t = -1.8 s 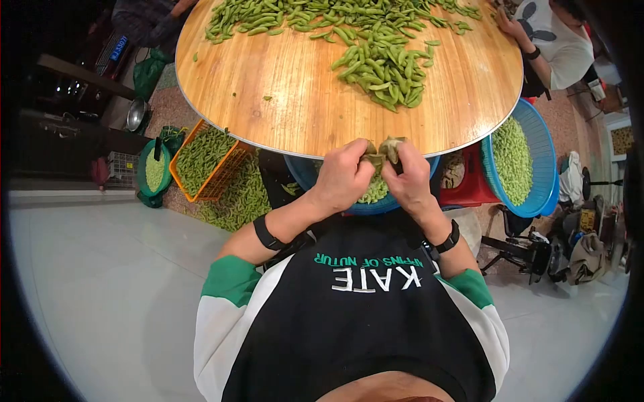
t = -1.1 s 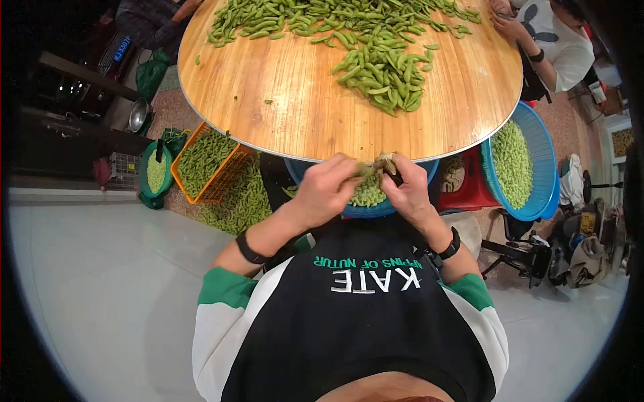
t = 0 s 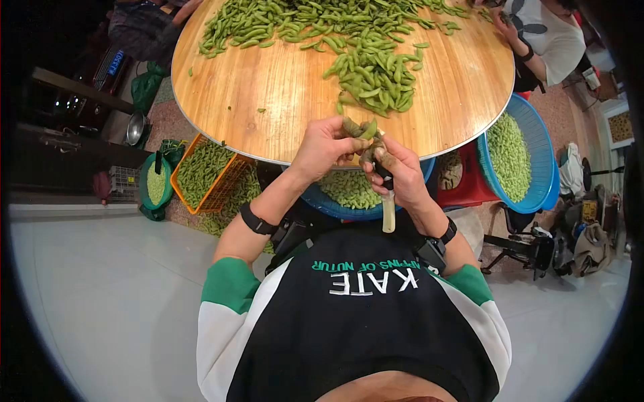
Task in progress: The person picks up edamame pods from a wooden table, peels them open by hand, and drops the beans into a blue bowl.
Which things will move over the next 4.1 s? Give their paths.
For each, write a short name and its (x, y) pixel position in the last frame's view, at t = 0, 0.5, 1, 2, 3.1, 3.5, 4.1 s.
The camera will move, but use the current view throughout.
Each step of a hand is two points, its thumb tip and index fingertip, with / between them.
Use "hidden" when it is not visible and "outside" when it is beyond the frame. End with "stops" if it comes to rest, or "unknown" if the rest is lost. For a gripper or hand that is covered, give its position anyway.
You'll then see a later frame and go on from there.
small knife with cream handle: (388, 201) (390, 202) (394, 208) (391, 210) hidden hidden (378, 183)
green edamame pod: (368, 131) (370, 136) (373, 147) (372, 147) (367, 173) (362, 177) (304, 178)
left hand: (362, 141)/(364, 135) (365, 146)/(362, 143) (363, 154)/(360, 150) (363, 151)/(364, 160) (360, 182)/(359, 174) (353, 190)/(357, 174) (285, 186)/(295, 173)
right hand: (380, 150)/(364, 139) (381, 156)/(366, 138) (384, 159)/(369, 154) (380, 161)/(369, 151) (373, 172)/(376, 161) (374, 182)/(376, 171) (372, 186)/(367, 172)

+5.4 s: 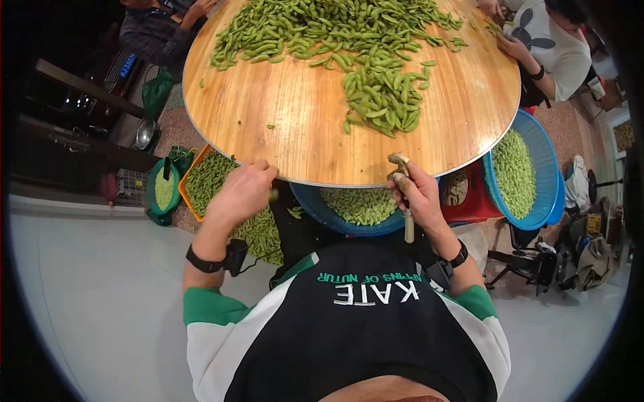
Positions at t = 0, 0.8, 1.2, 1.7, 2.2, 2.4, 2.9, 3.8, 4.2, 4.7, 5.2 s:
small knife with cream handle: (408, 213) (388, 216) (385, 219) (390, 212) (384, 227) (384, 227) (388, 226) (393, 237) (390, 235) (399, 223) (402, 215)
green edamame pod: (347, 126) (347, 140) (356, 161) (364, 175) (365, 171) (364, 173) (370, 167) (378, 174) (375, 170) (379, 173) (384, 172)
left hand: (266, 179)/(273, 172) (347, 149)/(342, 143) (352, 168)/(355, 160) (362, 185)/(364, 181) (356, 170)/(355, 177) (356, 170)/(355, 176) (358, 159)/(364, 163) (370, 173)/(370, 174) (366, 159)/(374, 168) (368, 176)/(373, 174) (369, 182)/(369, 172)
right hand: (399, 177)/(390, 162) (377, 174)/(364, 158) (377, 173)/(364, 159) (376, 173)/(374, 169) (375, 185)/(362, 173) (376, 185)/(363, 168) (382, 180)/(372, 173) (386, 184)/(374, 173) (384, 181)/(374, 176) (388, 182)/(379, 173) (385, 183)/(382, 181)

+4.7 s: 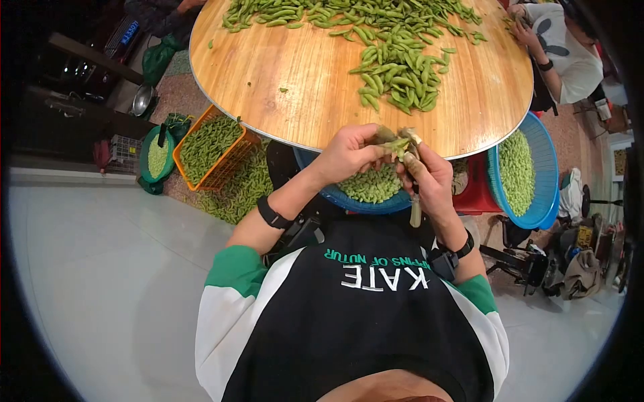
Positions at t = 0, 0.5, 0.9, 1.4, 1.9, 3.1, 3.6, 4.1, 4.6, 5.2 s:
small knife with cream handle: (416, 199) (417, 192) (412, 195) (410, 195) (412, 197) (402, 197) (406, 201) (405, 209) (410, 165) (405, 169)
green edamame pod: hidden hidden hidden hidden hidden (386, 135) (388, 147) (385, 143) (388, 145) (387, 154)
left hand: (388, 147)/(393, 146) (389, 153)/(389, 143) (391, 157)/(390, 150) (379, 157)/(384, 151) (327, 124)/(336, 117) (384, 143)/(384, 140) (380, 143)/(380, 144) (373, 149)/(368, 147) (379, 154)/(378, 158) (379, 161)/(373, 163)
right hand: (408, 156)/(399, 146) (403, 157)/(400, 155) (404, 162)/(399, 158) (398, 158)/(391, 157) (404, 152)/(391, 144) (399, 151)/(382, 139) (401, 157)/(385, 142) (400, 152)/(385, 140) (394, 157)/(400, 136) (390, 162)/(399, 149)

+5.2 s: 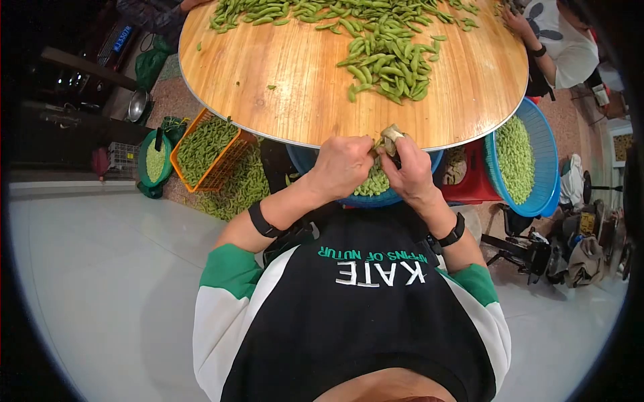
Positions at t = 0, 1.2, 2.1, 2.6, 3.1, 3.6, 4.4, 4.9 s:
small knife with cream handle: (396, 160) (399, 184) (400, 187) (399, 182) (402, 166) (401, 184) (397, 188) (403, 200)
green edamame pod: (351, 92) (375, 119) (378, 138) (366, 147) hidden hidden hidden hidden
green edamame pod: hidden (358, 83) (358, 83) (358, 83) (358, 83) (356, 100) (371, 140) (379, 134)
left hand: (369, 153)/(363, 155) (371, 127)/(371, 126) (370, 137)/(371, 137) (356, 147)/(356, 146) (345, 97)/(343, 91) (351, 102)/(349, 97) (369, 130)/(370, 130) (371, 138)/(365, 132)
right hand: (381, 154)/(389, 139) (392, 137)/(379, 120) (387, 149)/(373, 137) (387, 148)/(383, 135) (385, 156)/(380, 137) (392, 140)/(382, 123) (384, 146)/(370, 128) (398, 142)/(380, 129)

